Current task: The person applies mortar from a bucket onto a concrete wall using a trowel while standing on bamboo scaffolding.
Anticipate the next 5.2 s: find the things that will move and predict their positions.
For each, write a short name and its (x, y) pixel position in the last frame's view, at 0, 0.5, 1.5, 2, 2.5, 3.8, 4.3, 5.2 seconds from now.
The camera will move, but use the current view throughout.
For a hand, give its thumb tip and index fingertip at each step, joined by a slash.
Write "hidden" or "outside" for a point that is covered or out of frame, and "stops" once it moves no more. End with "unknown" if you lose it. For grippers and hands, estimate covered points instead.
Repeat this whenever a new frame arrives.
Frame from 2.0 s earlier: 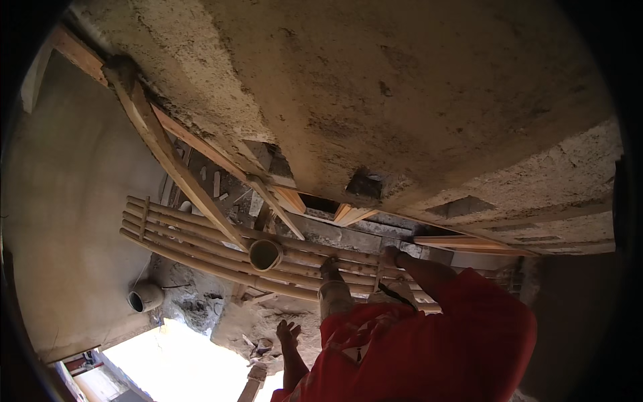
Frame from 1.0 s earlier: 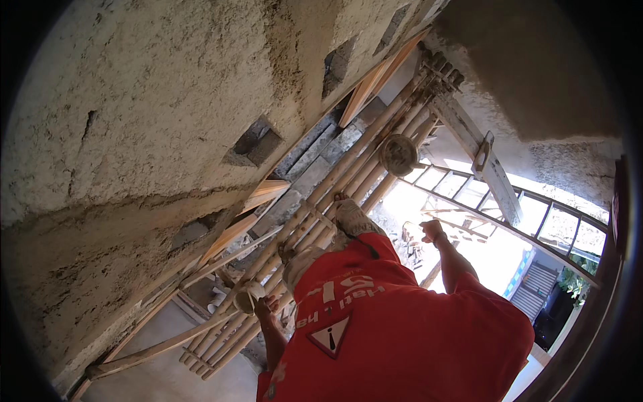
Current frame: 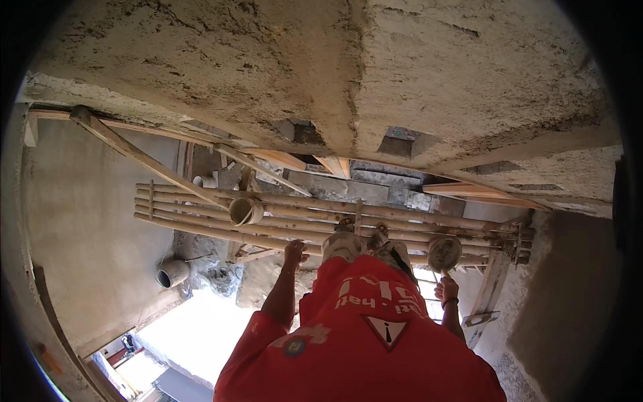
dark mortar bucket with wire handle: (443, 252) (437, 253) (446, 252) (453, 262) (449, 257) (384, 202) (315, 209) (289, 217)
left hand: (303, 241)/(303, 240) (291, 236)/(292, 236) (300, 223)/(296, 220) (325, 194)/(321, 188) (322, 201)/(318, 198) (297, 244)/(291, 254) (298, 243)/(292, 253) (294, 236)/(286, 247)
right hand: (442, 278)/(442, 278) (443, 272)/(442, 268) (434, 277)/(435, 277) (464, 268)/(469, 272) (460, 262)/(462, 265) (395, 202)/(400, 200) (321, 211)/(325, 208) (282, 206)/(279, 206)

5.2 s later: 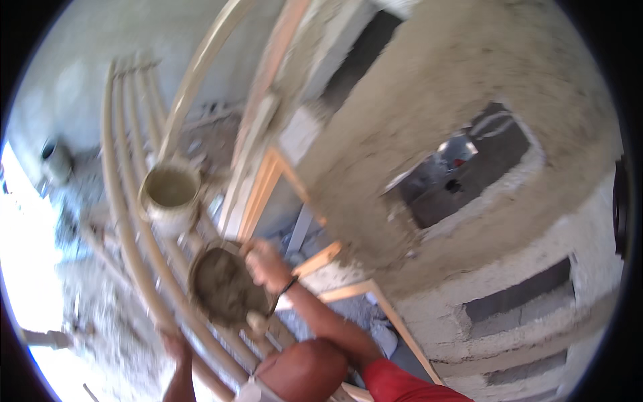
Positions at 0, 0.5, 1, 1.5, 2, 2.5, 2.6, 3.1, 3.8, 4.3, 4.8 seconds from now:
wooden-handled trowel: (254, 319) (254, 319) (255, 322) (279, 291) (254, 292) (269, 290) (265, 279) (258, 293) (257, 290) (265, 305) (264, 283)
left hand: (182, 310)/(156, 308) (181, 331)/(155, 330) (183, 330)/(158, 328) (182, 328)/(158, 323) (194, 310)/(193, 296) (219, 313)/(191, 296) (225, 311)/(197, 292) (236, 337)/(201, 320) (230, 329)/(216, 305) (225, 321)/(211, 297) (227, 328)/(223, 313)
right hand: (250, 257)/(244, 251) (267, 252)/(265, 247) (259, 347)/(247, 330) (290, 292)/(276, 282) (265, 300)/(254, 288) (271, 302)/(256, 286) (269, 295)/(255, 280) (267, 303)/(260, 295) (252, 297)/(254, 288) (261, 308)/(263, 303) (258, 280)/(260, 276)

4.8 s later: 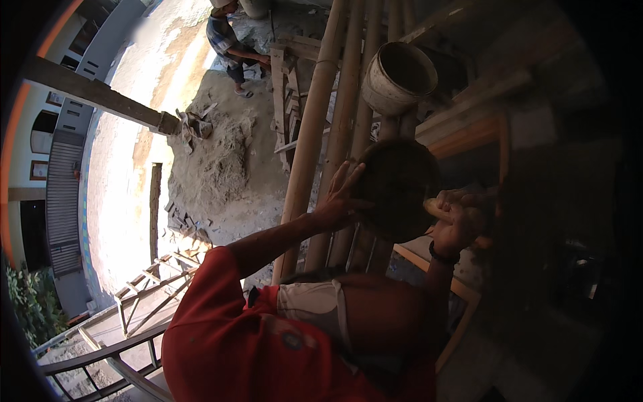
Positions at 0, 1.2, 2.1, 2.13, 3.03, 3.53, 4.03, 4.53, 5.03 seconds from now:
wooden-handled trowel: (436, 208) (414, 215) (436, 195) (435, 197) (417, 221) (434, 207) (441, 196) (429, 220) (439, 210)
left hand: (361, 215)/(372, 200) (363, 183)/(360, 183) (359, 179)/(358, 179) (358, 179)/(357, 179) (368, 180)/(367, 178) (360, 180)/(358, 178) (364, 177)/(363, 176) (368, 167)/(362, 162) (394, 112)/(401, 82)
right hand: (443, 202)/(448, 200) (410, 217)/(419, 215) (443, 198)/(448, 198) (439, 199)/(445, 200) (405, 224)/(414, 223) (438, 200)/(446, 202) (451, 190)/(451, 193) (435, 218)/(440, 218) (452, 208)/(450, 208)

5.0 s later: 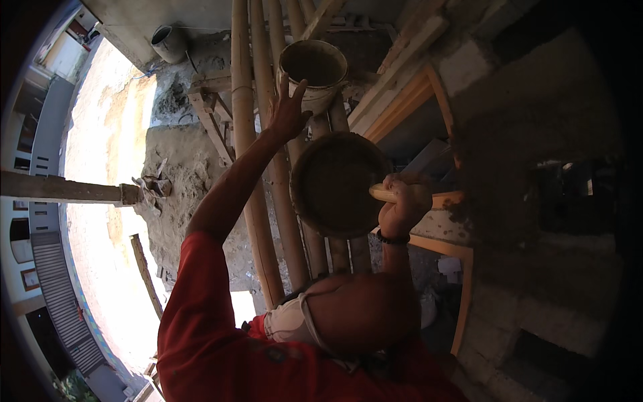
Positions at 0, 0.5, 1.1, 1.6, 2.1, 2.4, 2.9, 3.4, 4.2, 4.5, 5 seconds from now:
white cement-stained bucket: (312, 75) (311, 74) (314, 74) (305, 80) (267, 107) (229, 125) (262, 181) (331, 216) (338, 210) (342, 209) (336, 201)
wooden-handled trowel: (381, 192) (356, 169) (369, 211) (359, 210) (361, 210) (362, 211) (369, 209) (376, 208) stops
left hand: (308, 115)/(304, 83) (306, 99)/(304, 80) (312, 98)/(307, 86) (302, 99)/(294, 93) (260, 127)/(249, 120) (215, 162)/(207, 149) (221, 244)/(218, 207) (261, 266)/(272, 228) (266, 240)/(285, 196) (270, 237)/(288, 199) (265, 226)/(283, 193)
right hand: (394, 183)/(392, 185) (365, 165)/(373, 160) (367, 212)/(376, 209) (353, 212)/(361, 210) (354, 212)/(359, 208) (369, 204)/(378, 187) (371, 206)/(369, 177) (426, 217)/(424, 197) (428, 224)/(425, 207) (426, 225)/(423, 208) (419, 225)/(416, 208)

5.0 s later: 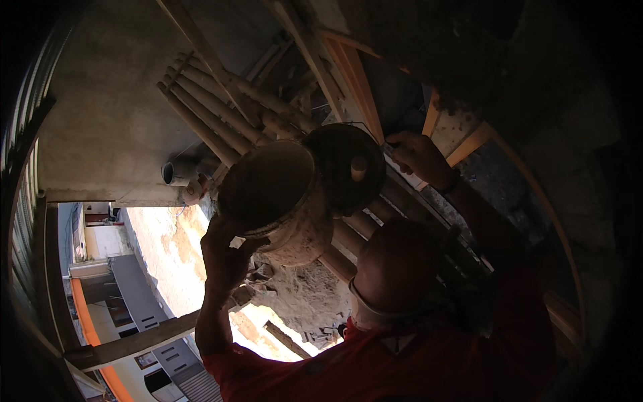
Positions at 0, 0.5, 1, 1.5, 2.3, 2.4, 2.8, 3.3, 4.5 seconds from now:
white cement-stained bucket: (274, 200) (271, 198) (274, 194) (234, 172) (232, 138) (237, 134) (259, 131) (266, 134) (266, 134)
left hand: (261, 242)/(250, 218) (259, 235)/(246, 211) (260, 227)/(248, 205) (224, 204)/(208, 190) (239, 142)/(230, 142) (245, 137)/(237, 138) (272, 139)/(264, 140) (274, 164)/(254, 163) (323, 178)/(321, 177)
right hand: (396, 152)/(389, 141) (392, 155)/(386, 145) (393, 154)/(386, 146) (404, 155)/(396, 145) (444, 164)/(439, 156) (444, 165)/(440, 156) (430, 174)/(427, 160) (338, 184)/(330, 165) (346, 150)/(345, 148)

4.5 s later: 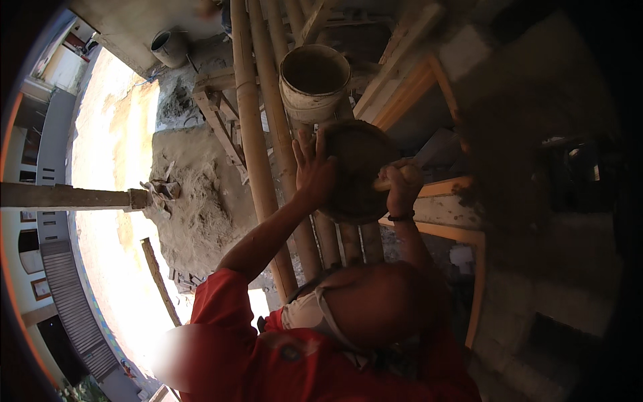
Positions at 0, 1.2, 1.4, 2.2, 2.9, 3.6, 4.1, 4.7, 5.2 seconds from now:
wooden-handled trowel: (383, 184) (408, 163) (394, 174) (385, 188) (380, 203) (379, 206) (382, 179) (379, 198) (377, 191)
left hand: (334, 168)/(331, 164) (314, 204)/(316, 202) (318, 203)/(318, 200) (316, 203)/(317, 203) stops
right hand: (392, 169)/(393, 167) (420, 168)/(421, 163) (398, 180)/(398, 176) (392, 201)/(397, 187) (386, 211)/(384, 202) (392, 212)/(392, 207) (394, 185)/(393, 187) (378, 204)/(381, 211) (389, 205)/(388, 194)

